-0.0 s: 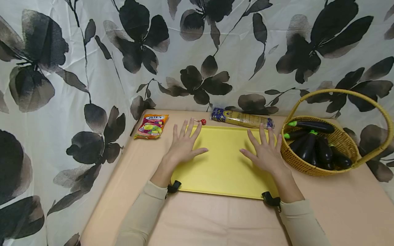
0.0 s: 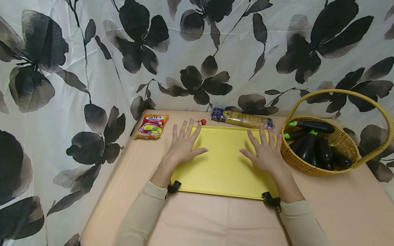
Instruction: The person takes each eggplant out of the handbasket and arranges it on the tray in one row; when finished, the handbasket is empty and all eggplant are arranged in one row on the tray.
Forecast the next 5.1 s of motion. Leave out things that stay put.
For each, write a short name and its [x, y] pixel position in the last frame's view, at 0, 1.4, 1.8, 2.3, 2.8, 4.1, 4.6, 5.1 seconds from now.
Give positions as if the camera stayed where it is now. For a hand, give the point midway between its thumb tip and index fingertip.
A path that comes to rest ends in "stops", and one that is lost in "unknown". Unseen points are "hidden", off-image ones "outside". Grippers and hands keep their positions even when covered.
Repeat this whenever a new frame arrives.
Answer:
dark purple eggplant: [307, 146] hidden hidden [308, 143] [306, 145] [250, 134] [223, 143] [204, 149]

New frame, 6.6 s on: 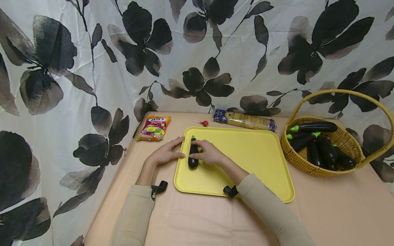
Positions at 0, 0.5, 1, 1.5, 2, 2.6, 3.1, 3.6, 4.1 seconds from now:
right hand: [189, 149] [188, 150] [191, 147] [221, 135] [255, 129] [298, 124] [316, 131] [324, 136] [322, 137]

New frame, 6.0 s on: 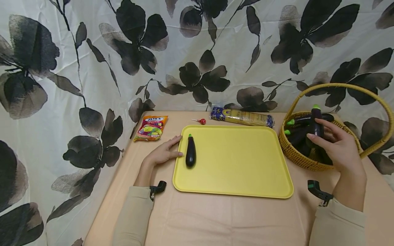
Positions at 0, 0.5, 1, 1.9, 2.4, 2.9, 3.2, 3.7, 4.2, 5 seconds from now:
dark purple eggplant: [316, 127] [297, 125] [272, 124] [224, 127] [213, 138] [206, 146] [203, 152] stops
right hand: [313, 127] [297, 128] [271, 125] [223, 131] [210, 141] [202, 149] [199, 154] stops

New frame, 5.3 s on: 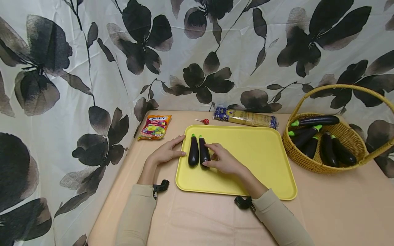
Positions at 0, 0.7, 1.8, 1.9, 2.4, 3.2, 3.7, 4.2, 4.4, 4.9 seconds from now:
dark purple eggplant: [310, 147] [310, 147] [310, 147] [310, 147] [310, 147] [310, 149] [312, 148] [315, 144] [317, 142] [316, 133]
right hand: [203, 154] [244, 126] [308, 126] [310, 128] [312, 138] [312, 141] [314, 141] [315, 138] [316, 136] [314, 127]

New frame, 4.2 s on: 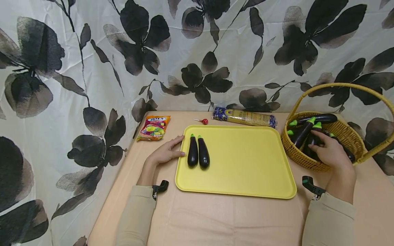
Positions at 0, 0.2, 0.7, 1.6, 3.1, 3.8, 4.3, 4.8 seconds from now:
dark purple eggplant: [313, 141] [315, 139] [313, 130] [284, 123] [225, 144] [217, 151] stops
right hand: [313, 136] [315, 134] [312, 125] [285, 120] [222, 140] [212, 147] stops

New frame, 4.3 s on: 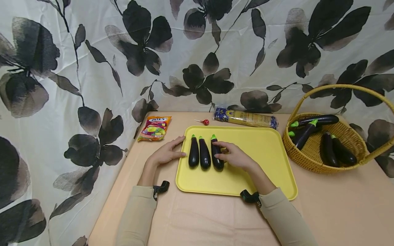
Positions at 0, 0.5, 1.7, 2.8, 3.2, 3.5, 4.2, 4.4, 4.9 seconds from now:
right hand: [212, 150] [212, 151] [236, 131] [279, 119] [295, 119] [300, 121] [305, 129] [304, 131] [303, 132]

